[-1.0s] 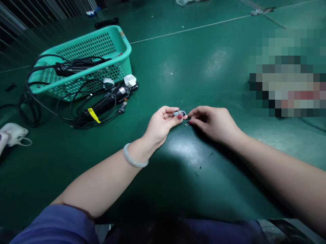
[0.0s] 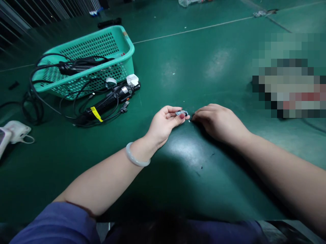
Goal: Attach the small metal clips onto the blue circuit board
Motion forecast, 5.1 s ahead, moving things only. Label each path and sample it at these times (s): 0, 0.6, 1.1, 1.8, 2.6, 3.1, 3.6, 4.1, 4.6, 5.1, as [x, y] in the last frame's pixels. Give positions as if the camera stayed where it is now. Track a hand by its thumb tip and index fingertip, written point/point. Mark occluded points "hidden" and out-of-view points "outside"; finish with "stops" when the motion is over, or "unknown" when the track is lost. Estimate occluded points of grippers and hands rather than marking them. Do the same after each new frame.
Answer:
small blue circuit board: [181, 113] [182, 114] [185, 117] [186, 120] [142, 123] [100, 145] [111, 137] [167, 104] [175, 110] [177, 113]
small rectangular metal clip: [191, 120] [191, 117] [193, 118] [190, 117] hidden hidden [111, 148] [191, 125] stops
left hand: [189, 114]/[180, 111] [189, 116]/[180, 111] [192, 121]/[183, 113] [195, 126]/[185, 116] [140, 125]/[140, 118] [107, 144]/[104, 141] [111, 136]/[113, 133] [169, 101]/[174, 99] [174, 107]/[176, 104] [177, 111]/[178, 106]
right hand: [199, 118]/[191, 122] [196, 118]/[192, 120] [200, 116]/[197, 119] [196, 116]/[190, 119] [191, 117]/[191, 124] [191, 116]/[189, 123] [191, 116]/[187, 123] [192, 120]/[185, 114] [177, 125]/[176, 124] [194, 111]/[184, 111]

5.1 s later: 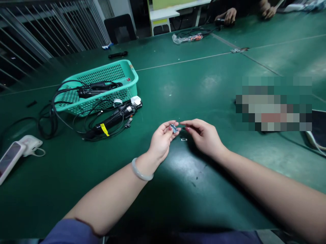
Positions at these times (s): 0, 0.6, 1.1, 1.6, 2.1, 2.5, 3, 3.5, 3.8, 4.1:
small blue circuit board: [174, 128] [178, 130] [177, 130] [177, 130] [180, 132] stops
left hand: [174, 127]/[175, 123] [181, 134]/[182, 124] [179, 132]/[180, 125] [184, 134]/[181, 125] [186, 139]/[185, 125] [188, 137]/[185, 125] [186, 134]/[184, 126] [188, 138]/[186, 125] [185, 136]/[185, 126] [183, 133]/[184, 125]
right hand: [188, 127]/[180, 126] [197, 130]/[194, 128] [201, 129]/[194, 120] [190, 122]/[193, 123] [186, 129]/[186, 130] [182, 132]/[185, 135] [185, 132]/[184, 133] [186, 130]/[186, 133] [185, 131]/[188, 136] [183, 133]/[184, 133]

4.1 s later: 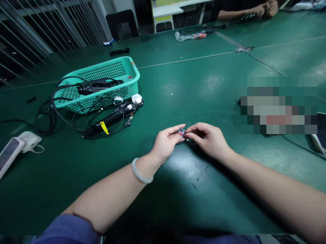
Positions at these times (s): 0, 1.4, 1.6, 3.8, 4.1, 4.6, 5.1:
small blue circuit board: [182, 131] [183, 132] [183, 132] [177, 127] [178, 128] [176, 127] [179, 129]
small rectangular metal clip: [185, 140] [185, 140] [185, 140] [185, 140] [188, 137] [192, 132] [193, 132]
left hand: [184, 133]/[186, 125] [187, 137]/[188, 127] [189, 137]/[188, 129] [177, 130]/[178, 120] [180, 132]/[180, 121] [178, 132]/[177, 120] [181, 135]/[180, 122]

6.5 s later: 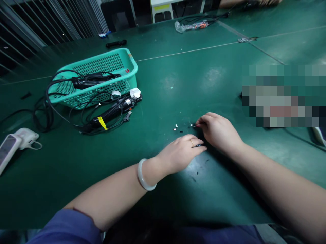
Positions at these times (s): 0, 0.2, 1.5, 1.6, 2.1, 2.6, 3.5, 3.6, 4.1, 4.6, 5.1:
small blue circuit board: [198, 145] [193, 141] [173, 121] [175, 123] [177, 121] [178, 122] [179, 124] [180, 124] [181, 125] [180, 125] [176, 124]
small rectangular metal clip: [193, 125] [193, 125] hidden hidden [183, 123] [185, 121] [185, 123] [185, 123] hidden hidden hidden
left hand: [198, 153]/[210, 152] [197, 150]/[205, 151] [172, 120]/[171, 117] [175, 121]/[175, 118] [176, 120]/[174, 117] [180, 124]/[178, 116] [183, 127]/[181, 118] [183, 127]/[182, 118] [186, 129]/[182, 119] [185, 128]/[182, 119] [183, 124]/[181, 119]
right hand: [200, 123]/[197, 127] [200, 123]/[197, 127] [179, 128]/[179, 131] [180, 128]/[180, 130] [187, 124]/[181, 124] [191, 122]/[182, 121] [188, 123]/[183, 124] [190, 122]/[183, 122] [186, 125]/[183, 125] [186, 124]/[181, 123] [188, 128]/[177, 122]

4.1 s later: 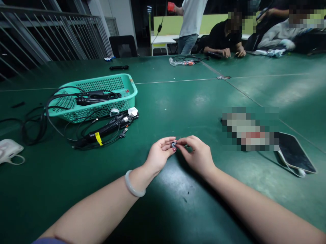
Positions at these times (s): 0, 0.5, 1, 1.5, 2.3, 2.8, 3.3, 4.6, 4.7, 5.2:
small blue circuit board: [174, 144] [173, 144] [169, 143] [169, 142] [168, 140] [168, 141] [169, 142] [176, 147] [176, 147] [169, 141]
left hand: [178, 149]/[175, 139] [178, 148]/[175, 139] [176, 144]/[174, 139] [174, 143]/[173, 138] [167, 141]/[169, 136] [166, 140]/[168, 135] [169, 143]/[171, 136] [178, 151]/[176, 139] [177, 150]/[176, 139] [171, 144]/[169, 136]
right hand: [179, 144]/[176, 144] [179, 144]/[174, 143] [180, 147]/[170, 142] [177, 148]/[169, 143] [172, 153]/[170, 149] [175, 152]/[169, 154] [181, 146]/[177, 146] [183, 145]/[179, 143] [183, 145]/[179, 143] [180, 150]/[175, 145]

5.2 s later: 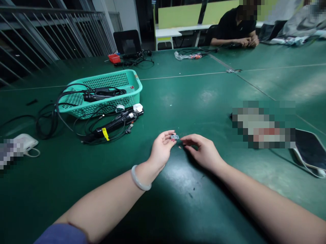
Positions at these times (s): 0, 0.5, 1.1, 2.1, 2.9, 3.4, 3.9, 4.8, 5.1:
small blue circuit board: [175, 137] [174, 136] [174, 137] [181, 144] [178, 138] stops
left hand: [177, 140]/[175, 132] [175, 139]/[173, 131] [175, 138]/[176, 133] [181, 142]/[185, 138] [178, 139]/[175, 134] stops
right hand: [185, 145]/[180, 141] [178, 145]/[179, 148] [182, 142]/[181, 146] [187, 140]/[183, 144] [188, 142]/[186, 144] [189, 142]/[186, 141] [187, 141]/[183, 141] [191, 139]/[183, 138] [192, 146]/[193, 142]

